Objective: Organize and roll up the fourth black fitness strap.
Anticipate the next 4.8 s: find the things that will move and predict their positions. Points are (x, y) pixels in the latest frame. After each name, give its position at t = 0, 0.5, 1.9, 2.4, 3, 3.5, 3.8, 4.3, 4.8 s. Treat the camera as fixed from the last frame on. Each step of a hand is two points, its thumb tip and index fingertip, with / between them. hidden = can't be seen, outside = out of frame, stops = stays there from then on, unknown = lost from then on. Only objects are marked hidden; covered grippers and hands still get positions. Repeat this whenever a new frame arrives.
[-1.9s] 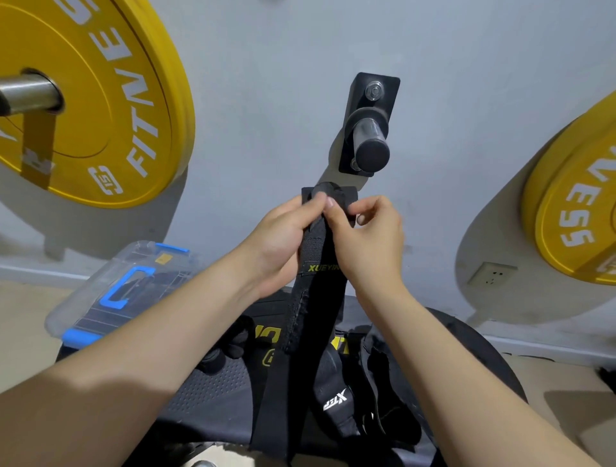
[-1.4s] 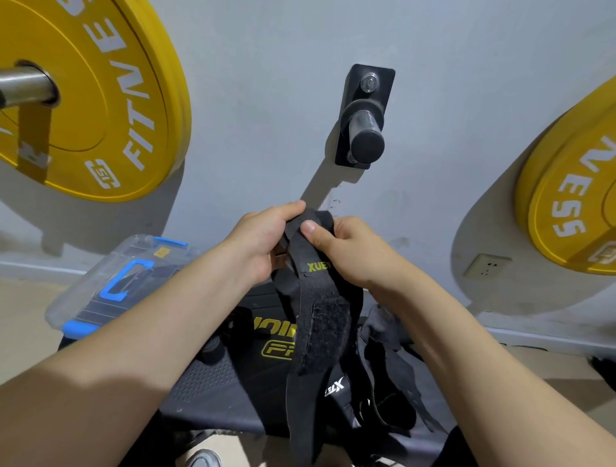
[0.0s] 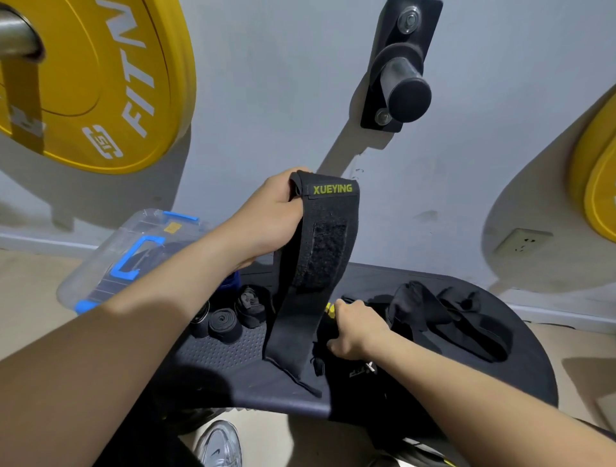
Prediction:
black strap with yellow XUEYING label: (316, 255) (345, 242) (365, 288) (376, 328) (332, 256) (320, 234) (320, 226) (328, 227) (327, 228)
black XTEP wrap with pointed end: (358, 371) (395, 345) hidden hidden hidden hidden hidden hidden hidden
left hand: (316, 196)/(320, 199) (348, 181)/(357, 169) (376, 210)/(394, 214) (327, 234)/(327, 246) (322, 184)/(345, 207) (325, 173)/(327, 170) (332, 166)/(331, 159) (344, 174)/(346, 187) (338, 171)/(352, 166)
right hand: (329, 344)/(340, 320) (364, 305)/(375, 308) (396, 313)/(391, 301) (388, 294)/(377, 300) (354, 192)/(333, 198) (335, 198)/(331, 209) (350, 186)/(370, 163) (368, 169)/(360, 174) (361, 172)/(357, 158)

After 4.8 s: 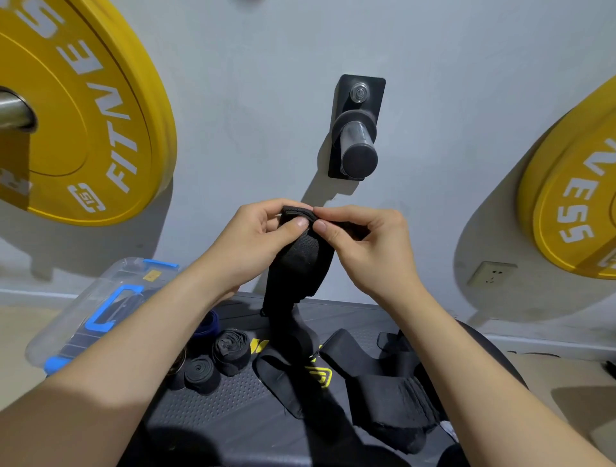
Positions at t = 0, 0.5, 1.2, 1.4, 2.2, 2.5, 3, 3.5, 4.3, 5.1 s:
black strap with yellow XUEYING label: (294, 274) (294, 274) (301, 277) (301, 280) (301, 278) (301, 288) (298, 280) (316, 285) (304, 287) (306, 280)
left hand: (302, 222)/(315, 217) (295, 229)/(308, 217) (306, 228)/(306, 228) (308, 234)/(308, 222) (301, 228)/(311, 230) (311, 242)/(321, 245) (301, 230)/(305, 221) (307, 243)/(304, 232) (310, 228)/(307, 224) (308, 215)/(311, 215)
right hand: (321, 223)/(317, 211) (322, 234)/(316, 218) (321, 238)/(320, 221) (324, 244)/(320, 223) (332, 231)/(322, 223) (339, 248)/(326, 239) (328, 223)/(318, 224) (329, 227)/(325, 220) (333, 215)/(312, 239) (323, 226)/(311, 229)

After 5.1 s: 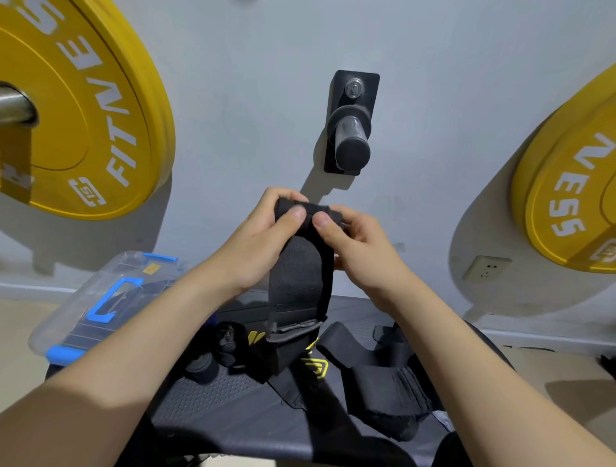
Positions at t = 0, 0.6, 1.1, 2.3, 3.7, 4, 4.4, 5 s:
black strap with yellow XUEYING label: (300, 270) (299, 256) (303, 254) (297, 251) (296, 256) (297, 262) (294, 248) (324, 245)
left hand: (302, 206)/(305, 207) (301, 220)/(296, 222) (296, 220)/(297, 216) (289, 237)/(297, 218) (302, 235)/(301, 213) (301, 210)/(304, 214) (286, 210)/(295, 195) (310, 268)/(318, 253)
right hand: (317, 217)/(306, 221) (310, 239)/(314, 208) (304, 246)/(312, 206) (309, 231)/(304, 209) (313, 219)/(314, 213) (306, 231)/(318, 216) (303, 280)/(297, 268) (344, 221)/(336, 218)

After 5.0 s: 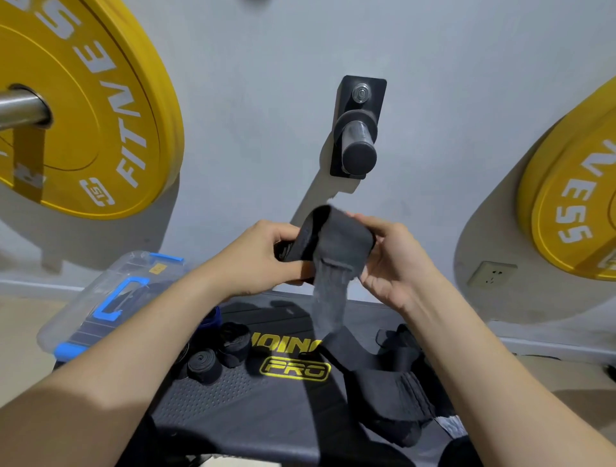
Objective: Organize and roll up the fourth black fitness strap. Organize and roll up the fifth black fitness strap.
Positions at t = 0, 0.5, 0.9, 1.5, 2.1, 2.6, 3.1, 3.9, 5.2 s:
black strap with yellow XUEYING label: (329, 248) (310, 253) (302, 245) (313, 255) (302, 237) (301, 251) (295, 234) (284, 314) (233, 310)
left hand: (315, 271)/(323, 256) (300, 260)/(311, 231) (300, 256)/(306, 218) (330, 286)/(320, 227) (332, 224)/(304, 201) (293, 219)/(290, 225) (278, 212)/(297, 216) (293, 270)/(310, 266) (222, 346)/(226, 334)
right hand: (349, 225)/(341, 222) (337, 245)/(342, 270) (317, 236)/(304, 229) (320, 232)/(338, 251) (328, 222)/(322, 215) (290, 269)/(293, 224) (279, 248)/(303, 222) (275, 315)/(264, 303) (232, 321)/(235, 291)

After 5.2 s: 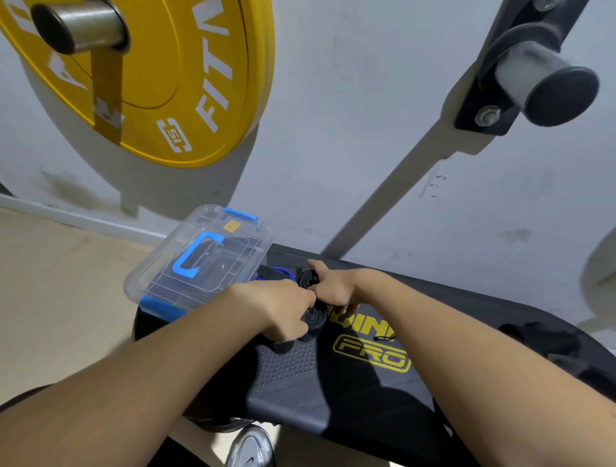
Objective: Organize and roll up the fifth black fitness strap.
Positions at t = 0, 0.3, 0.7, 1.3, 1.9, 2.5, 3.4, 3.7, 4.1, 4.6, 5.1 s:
black strap with yellow XUEYING label: (309, 280) (314, 283) (322, 286) (322, 286) (322, 286) (322, 286) (322, 286) (322, 286) (322, 286) hidden hidden
long plain black fitness strap: (501, 361) (501, 361) (501, 361) (512, 430) (516, 372) (524, 306) (520, 296) (499, 304) (518, 331) (465, 336) (431, 360)
black XTEP wrap with pointed end: hidden hidden hidden hidden hidden hidden (567, 402) (548, 396) (508, 412) (478, 410) (478, 410)
black wrist wrap with small white logo: hidden hidden hidden hidden hidden hidden hidden hidden hidden (605, 409) (591, 403)
left hand: (303, 322)/(304, 307) (323, 307)/(311, 308) (453, 382)/(432, 362) (511, 404)/(490, 404) (536, 315)/(544, 330) (506, 268)/(526, 283) (516, 294)/(506, 280) (455, 283)/(454, 247) (531, 376)/(528, 300) (448, 287)/(477, 295) (510, 360)/(473, 306)
right hand: (309, 292)/(309, 259) (345, 263)/(342, 264) (534, 356)/(527, 366) (573, 404)/(584, 411) (544, 353)/(541, 329) (514, 369)/(498, 321) (537, 334)/(539, 339) (529, 339)/(518, 333) (522, 348)/(500, 314) (584, 356)/(523, 318) (572, 366)/(534, 332)

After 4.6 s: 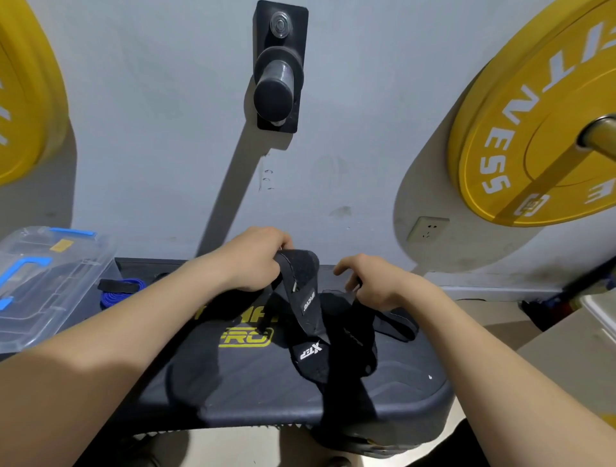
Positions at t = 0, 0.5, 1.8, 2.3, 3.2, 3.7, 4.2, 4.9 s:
long plain black fitness strap: (274, 294) (241, 319) (223, 343) (235, 354) (241, 331) (224, 382) (229, 360) (141, 414)
black wrist wrap with small white logo: (385, 323) (380, 322) (387, 314) (382, 311) (380, 229) (352, 246) (326, 230) (255, 290)
left hand: (262, 258)/(289, 260) (299, 302)/(284, 269) (284, 284)/(269, 287) (263, 313)/(266, 315) (273, 270)/(255, 270) (325, 291)/(325, 265) (313, 273)/(290, 291) (211, 338)/(209, 342)
right hand: (369, 289)/(336, 273) (366, 299)/(346, 282) (355, 301)/(343, 302) (391, 330)/(382, 290) (411, 188)/(410, 148) (377, 178)/(365, 141) (345, 207)/(374, 171) (271, 260)/(260, 261)

